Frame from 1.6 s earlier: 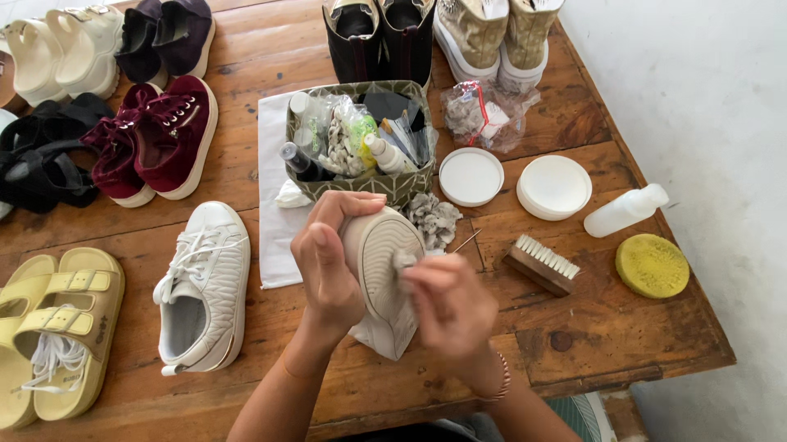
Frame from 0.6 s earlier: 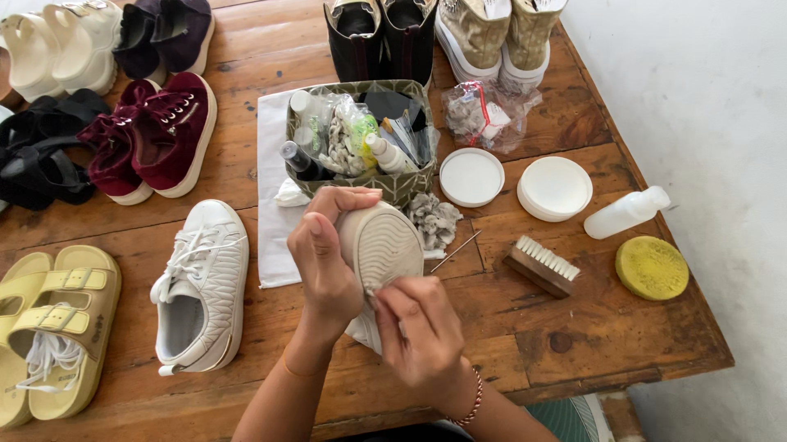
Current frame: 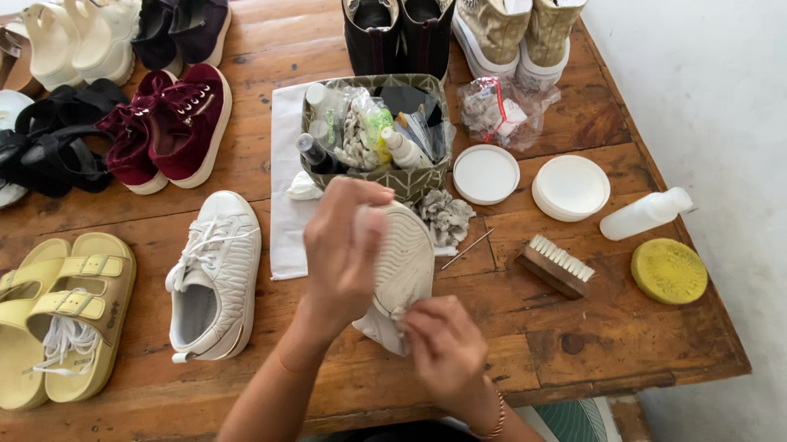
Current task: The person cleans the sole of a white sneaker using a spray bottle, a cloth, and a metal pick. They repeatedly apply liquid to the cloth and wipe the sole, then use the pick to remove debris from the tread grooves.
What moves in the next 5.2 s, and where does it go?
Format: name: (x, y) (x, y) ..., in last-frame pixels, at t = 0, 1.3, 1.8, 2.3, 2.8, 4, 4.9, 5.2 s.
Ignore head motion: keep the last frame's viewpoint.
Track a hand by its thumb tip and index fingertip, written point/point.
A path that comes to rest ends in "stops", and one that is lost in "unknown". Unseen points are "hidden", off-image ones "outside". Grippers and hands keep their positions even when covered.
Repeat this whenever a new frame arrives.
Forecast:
small white cloth wad: (400, 316) (422, 275) (425, 273) (400, 279) (411, 274) (443, 259) (397, 280) (407, 274)
left hand: (376, 215)/(389, 204) (365, 195)/(428, 211) (369, 198)/(434, 210) (361, 198)/(428, 210) (359, 203)/(424, 212) (367, 191)/(431, 203) stops
right hand: (404, 322)/(404, 318) (423, 278)/(431, 267) (432, 271)/(427, 273) (415, 274)/(400, 278) (414, 276)/(409, 277) (442, 264)/(431, 263) (424, 285)/(393, 284) (429, 270)/(404, 278)

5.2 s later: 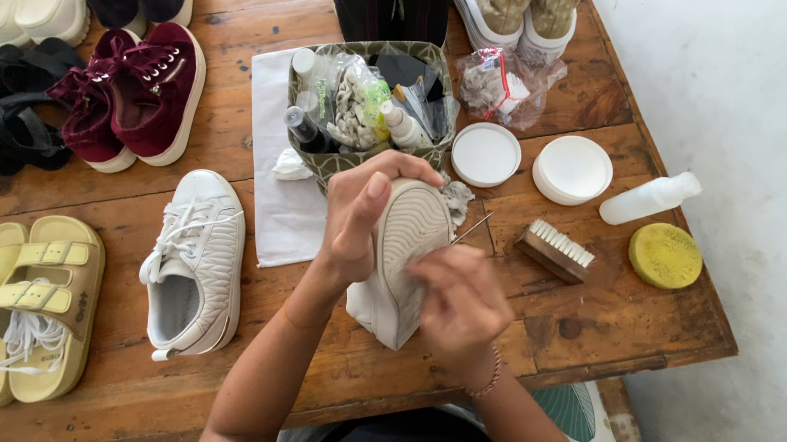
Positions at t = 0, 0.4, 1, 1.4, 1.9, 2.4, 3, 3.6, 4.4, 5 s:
small white cloth wad: (412, 264) (432, 256) (445, 249) (432, 264) (426, 264) (430, 260) (413, 290) (398, 288) (435, 256) (434, 257)
left hand: (379, 178)/(436, 188) (385, 171)/(447, 180) (389, 178)/(445, 183) (381, 179)/(435, 186) (375, 183)/(427, 186) (377, 191)/(429, 188) (366, 190)/(419, 188) (370, 191)/(421, 188) (374, 211)/(426, 196) (369, 208)/(424, 197)
right hand: (436, 260)/(408, 268) (437, 251)/(424, 263) (441, 251)/(444, 247) (431, 266)/(439, 256) (425, 263)/(437, 262) (434, 266)/(435, 259) (408, 285)/(416, 276) (400, 293)/(404, 285) (437, 254)/(437, 256) (431, 255)/(430, 257)

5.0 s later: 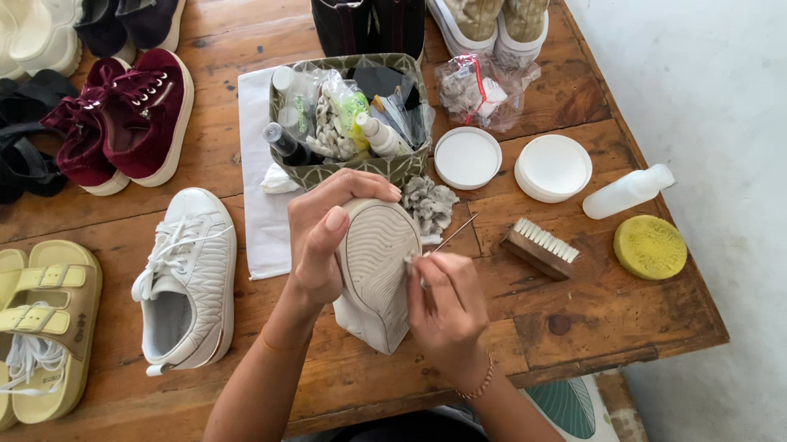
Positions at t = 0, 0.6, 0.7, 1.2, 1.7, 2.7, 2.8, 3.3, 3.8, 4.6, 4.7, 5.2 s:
white sneaker: (375, 273) (377, 269) (377, 269) (380, 266) (381, 268) (383, 267) (384, 270) (378, 269) (380, 270) (378, 276) (370, 285) (334, 287)
small white cloth wad: (412, 260) (411, 245) (406, 264) (419, 248) (415, 258) (400, 303) (414, 276) (390, 319) (387, 317) (388, 326) (425, 318) (459, 304)
left hand: (334, 216)/(395, 202) (348, 219)/(394, 203) (344, 214)/(394, 201) (349, 216)/(395, 195) (343, 215)/(396, 200) (355, 218)/(404, 204) (358, 219)/(404, 203) (341, 213)/(394, 201) (350, 214)/(398, 202) (358, 214)/(396, 205) (356, 225)/(389, 211) (198, 341)/(222, 297)
right hand: (410, 259)/(408, 261) (407, 249)/(415, 243) (407, 270)/(408, 264) (417, 253)/(424, 248) (410, 257)/(415, 260) (398, 317)/(403, 310) (412, 282)/(417, 278) (396, 324)/(396, 310) (385, 332)/(387, 323) (391, 335)/(389, 333) (426, 320)/(422, 323) (474, 316)/(467, 290)

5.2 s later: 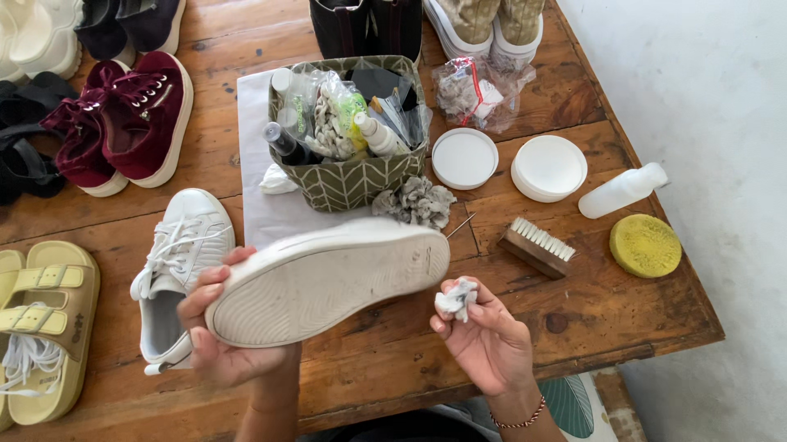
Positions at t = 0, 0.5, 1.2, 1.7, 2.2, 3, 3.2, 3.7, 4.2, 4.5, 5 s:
white sneaker: (332, 282) (340, 302) (353, 334) (328, 336) stops
small white cloth wad: (456, 300) (447, 285) (462, 284) (450, 297) (457, 303) (454, 285) (452, 287) (464, 274) (434, 262) (451, 259) (452, 267)
white plastic bottle: (622, 190) (622, 190) (622, 190) (622, 190) (622, 190) (622, 190) (622, 190) (622, 190) (622, 190) (595, 195) (497, 205)
left hand: (196, 335)/(220, 292) (248, 344)/(238, 331) (265, 387)/(265, 364) (432, 310)/(436, 266) (447, 301)/(439, 300) (434, 285)/(429, 260) (429, 280)/(436, 260) (454, 296)/(435, 252) (419, 271)/(408, 266) (440, 284)/(437, 248) (444, 283)/(442, 244)
right hand: (471, 311)/(464, 285) (463, 290)/(453, 275) (476, 288)/(469, 274) (465, 301)/(461, 284) (486, 296)/(478, 300) (466, 301)/(464, 303) (475, 301)/(464, 302) (463, 282)/(475, 246) (618, 195)/(666, 170) (575, 204)/(609, 172) (482, 245)/(467, 228)

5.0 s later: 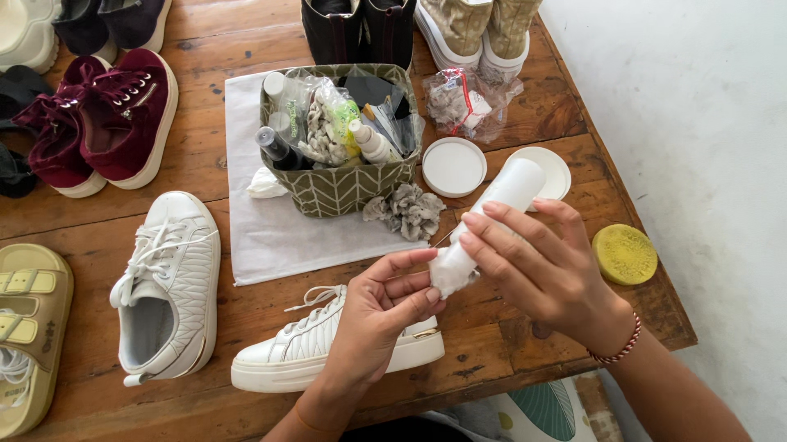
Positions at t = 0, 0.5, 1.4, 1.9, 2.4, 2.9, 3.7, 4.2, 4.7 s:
white sneaker: (315, 346) (315, 346) (315, 346) (315, 346) (315, 346) (315, 346) (315, 346) (342, 330) (335, 327)
small white cloth wad: (445, 277) (440, 281) (451, 263) (439, 268) (444, 270) (442, 272) (454, 294) (478, 287) (427, 276)
white plastic bottle: (492, 219) (491, 213) (480, 238) (606, 194) (601, 199) stops
left hand: (438, 293)/(435, 254) (433, 296)/(431, 258) (450, 283)/(432, 236) (433, 289)/(424, 245) (438, 287)/(430, 248) (441, 287)/(432, 249) (429, 301)/(428, 289) (288, 382)/(276, 326) (282, 347)/(270, 311)
right hand: (477, 257)/(462, 240) (469, 263)/(454, 248) (469, 258)/(485, 231) (598, 193)/(626, 179) (608, 207)/(622, 212) (454, 286)/(444, 280) (466, 292)/(461, 283) (480, 290)/(483, 286) (427, 294)/(428, 279)

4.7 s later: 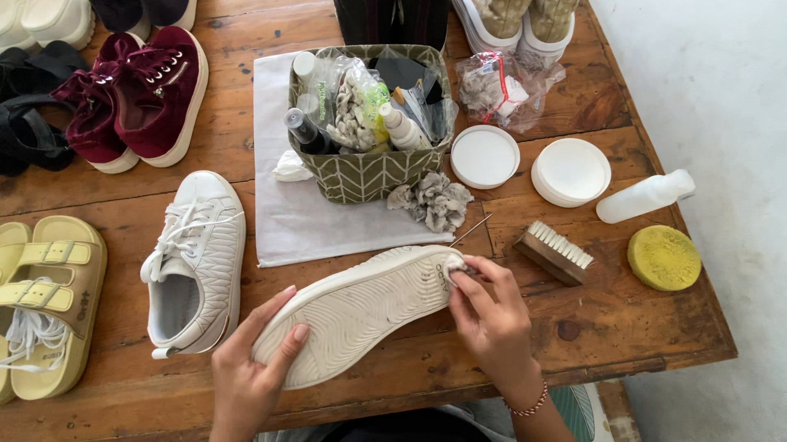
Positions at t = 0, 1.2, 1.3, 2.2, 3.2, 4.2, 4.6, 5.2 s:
white sneaker: (357, 313) (376, 307) (378, 307) (381, 307) (331, 324) stops
small white cloth wad: (453, 268) (444, 266) (451, 266) (450, 267) (468, 309) (441, 264) (435, 256) (432, 259)
thin metal pick: (470, 230) (470, 230) (470, 230) (470, 230) (470, 230) (492, 256) (487, 257) (451, 267)
left hand: (304, 330)/(293, 293) (328, 329)/(314, 293) (327, 327)/(314, 293) (333, 330)/(317, 295) (446, 298)/(463, 285) (424, 282)/(422, 266) (416, 274)/(423, 253) (416, 271)/(423, 257)
right hand: (452, 286)/(454, 271) (440, 290)/(446, 278) (448, 290)/(454, 277) (446, 291)/(451, 274) (476, 301)/(467, 304) (521, 247)/(507, 245) (509, 260)/(508, 252) (464, 288)/(446, 248)

